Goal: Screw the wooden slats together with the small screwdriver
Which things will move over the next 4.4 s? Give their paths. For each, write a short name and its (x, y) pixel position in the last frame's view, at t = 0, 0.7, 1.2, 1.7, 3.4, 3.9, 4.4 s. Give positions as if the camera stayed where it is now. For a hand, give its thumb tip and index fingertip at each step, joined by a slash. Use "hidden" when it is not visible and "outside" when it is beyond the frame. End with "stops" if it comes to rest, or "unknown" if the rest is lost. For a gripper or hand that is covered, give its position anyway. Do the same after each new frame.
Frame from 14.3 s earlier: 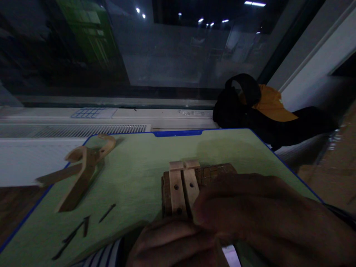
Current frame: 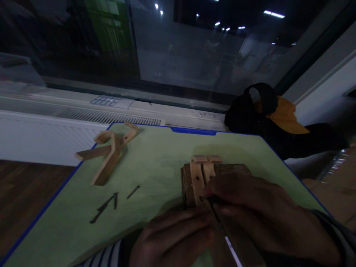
left hand: outside/(221, 234) (210, 200)/(217, 200) (201, 196)/(201, 214) (208, 195)/(204, 207) (205, 195)/(202, 211) (203, 194)/(204, 209) (205, 195)/(216, 207)
right hand: (225, 213)/(207, 193) (228, 214)/(210, 199) (220, 210)/(217, 207) (214, 202)/(207, 189) (212, 205)/(205, 198) unknown

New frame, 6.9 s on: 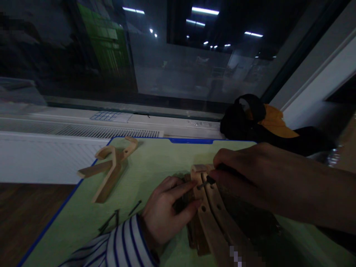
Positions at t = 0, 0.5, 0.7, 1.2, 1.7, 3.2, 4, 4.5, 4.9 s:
small black screwdriver: (210, 179) (209, 180) (206, 179) (202, 177) hidden (203, 167) hidden hidden (206, 169)
left hand: (197, 201)/(199, 184) (195, 198)/(199, 183) (194, 198)/(199, 182) (194, 198)/(199, 184) (199, 197)/(200, 185) (198, 184)/(201, 190) (198, 186)/(204, 190) (200, 185)/(203, 187) (201, 184)/(201, 187)
right hand: (213, 171)/(218, 173) (212, 171)/(216, 171) (209, 172)/(214, 170) (206, 170)/(211, 170) (201, 169)/(207, 167) (201, 176)/(197, 166) (210, 178)/(197, 171) (206, 175)/(197, 158) (211, 171)/(194, 154)

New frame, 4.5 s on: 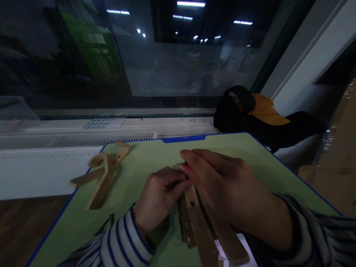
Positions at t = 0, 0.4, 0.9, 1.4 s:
small black screwdriver: hidden (189, 166) (188, 165) (206, 158)
right hand: (190, 172)/(182, 156) (194, 168)/(178, 153) (191, 172)/(179, 155) (211, 158)/(198, 138)

